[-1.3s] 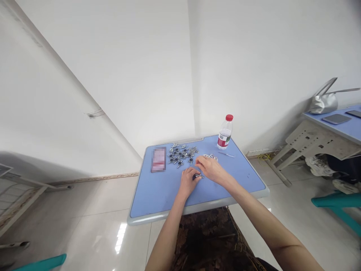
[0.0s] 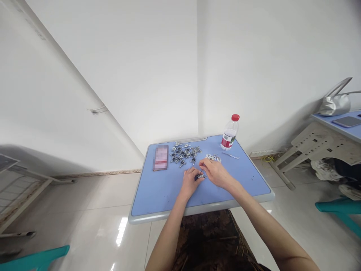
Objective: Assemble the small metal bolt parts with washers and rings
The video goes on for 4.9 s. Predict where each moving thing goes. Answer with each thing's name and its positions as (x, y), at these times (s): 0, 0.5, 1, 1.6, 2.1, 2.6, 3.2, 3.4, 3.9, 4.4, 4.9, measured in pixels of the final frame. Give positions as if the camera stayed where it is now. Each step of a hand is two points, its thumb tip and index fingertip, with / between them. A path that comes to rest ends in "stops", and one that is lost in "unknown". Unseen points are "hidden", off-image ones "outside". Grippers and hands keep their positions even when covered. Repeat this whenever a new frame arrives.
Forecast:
right hand: (203, 167)/(200, 167) (199, 170)/(191, 165) (194, 166)/(190, 163) (196, 165)/(189, 162) (200, 163)/(192, 161) (197, 170)/(188, 165) (197, 168)/(188, 165) (197, 167)/(190, 166) (206, 164)/(202, 159) (207, 163)/(203, 160) (208, 164)/(204, 160)

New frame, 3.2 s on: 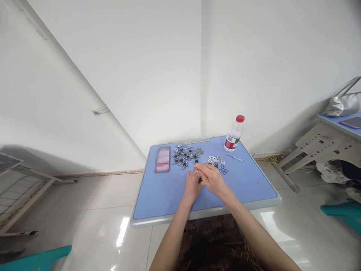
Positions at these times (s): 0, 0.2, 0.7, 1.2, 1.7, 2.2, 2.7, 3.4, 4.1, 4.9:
right hand: (200, 170)/(192, 168) (200, 170)/(193, 168) (210, 166)/(205, 162) (212, 166)/(207, 162) (212, 167)/(208, 163) (203, 168)/(195, 166) (205, 167)/(197, 161) (208, 166)/(201, 162) (210, 167)/(204, 160) (209, 167)/(203, 165)

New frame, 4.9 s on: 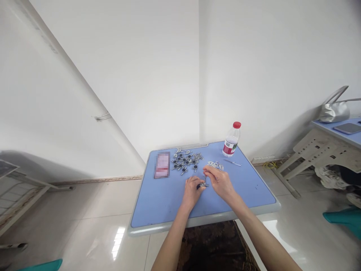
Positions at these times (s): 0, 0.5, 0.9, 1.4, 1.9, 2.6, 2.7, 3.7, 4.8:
small red-topped screwdriver: (206, 178) (205, 181) (204, 181) (204, 180) (205, 179) (202, 180) (203, 179) (226, 164) (224, 162)
left hand: (204, 187)/(206, 184) (204, 187)/(206, 184) (205, 188)/(206, 184) (205, 187)/(206, 184) (204, 188)/(206, 183) (202, 186)/(205, 186) (203, 187)/(205, 186) (202, 185)/(204, 182) (194, 149)/(194, 147)
right hand: (208, 172)/(202, 171) (210, 179)/(204, 176) (208, 178)/(202, 175) (209, 178)/(203, 175) (211, 176)/(206, 174) (205, 178)/(199, 177) (206, 177)/(200, 176) (228, 161)/(228, 161) (224, 161)/(224, 160)

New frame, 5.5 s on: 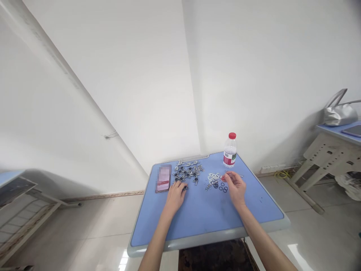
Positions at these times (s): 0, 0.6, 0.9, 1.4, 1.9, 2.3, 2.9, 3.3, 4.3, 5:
metal bolt part with black center: (185, 188) (203, 200) stops
small red-topped screwdriver: (225, 178) (227, 178) (233, 177) (232, 201) (232, 201) hidden hidden hidden hidden hidden
small silver metal insert: hidden hidden hidden hidden hidden hidden hidden (198, 172) (203, 199) (206, 199)
left hand: (183, 191)/(188, 186) (200, 201)/(208, 200) (198, 198)/(203, 193) (193, 196)/(198, 194) (191, 196)/(196, 193) (189, 195)/(194, 193) (190, 196)/(195, 194) (190, 196)/(195, 194) (203, 201)/(205, 200) (202, 203)/(204, 195)
right hand: (226, 175)/(226, 174) (228, 174)/(228, 173) (239, 172)/(238, 171) (231, 172)/(230, 174) (218, 177)/(218, 179) (202, 172)/(200, 172) (200, 175)/(199, 176) (199, 173)/(197, 172) (201, 194)/(206, 198) (210, 199)/(209, 202)

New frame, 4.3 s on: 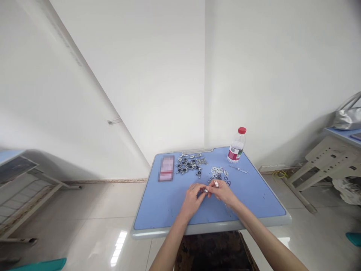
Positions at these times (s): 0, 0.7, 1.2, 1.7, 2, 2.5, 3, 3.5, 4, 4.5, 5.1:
black ring: hidden hidden hidden (226, 183) (226, 183) (226, 183) (230, 177) (213, 190) (211, 192) (209, 192) (208, 190)
left hand: (206, 192)/(208, 192) (204, 194)/(207, 187) (206, 193)/(210, 190) (206, 194)/(209, 188) (202, 190)/(204, 185) (200, 188)/(203, 185) (199, 188)/(202, 185) (202, 191)/(205, 186) (206, 193)/(210, 189) stops
right hand: (205, 186)/(209, 189) (212, 191)/(211, 194) (212, 192)/(212, 196) (227, 182)/(225, 184) (230, 178)/(227, 178) (231, 182)/(229, 181) (232, 177)/(231, 180) (214, 189)/(215, 191) (213, 193)/(213, 195) (211, 191)/(210, 194) (210, 188)/(210, 191)

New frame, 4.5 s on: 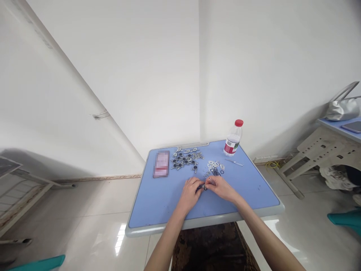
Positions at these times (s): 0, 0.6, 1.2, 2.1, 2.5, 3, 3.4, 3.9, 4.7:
silver washer: hidden hidden hidden hidden hidden (219, 164) (218, 163) (197, 180) (207, 187)
left hand: (202, 188)/(206, 185) (202, 188)/(205, 186) (203, 187)/(206, 184) (203, 187)/(205, 185) (201, 187)/(205, 183) (199, 185)/(201, 179) (196, 182)/(200, 177) (197, 182)/(199, 188) (199, 186)/(204, 182)
right hand: (207, 185)/(206, 188) (206, 182)/(206, 186) (212, 178)/(211, 181) (209, 183)/(207, 185) (216, 173)/(214, 174) (221, 166)/(221, 166) (218, 162)/(218, 166) (199, 180)/(196, 184) (211, 189)/(209, 193)

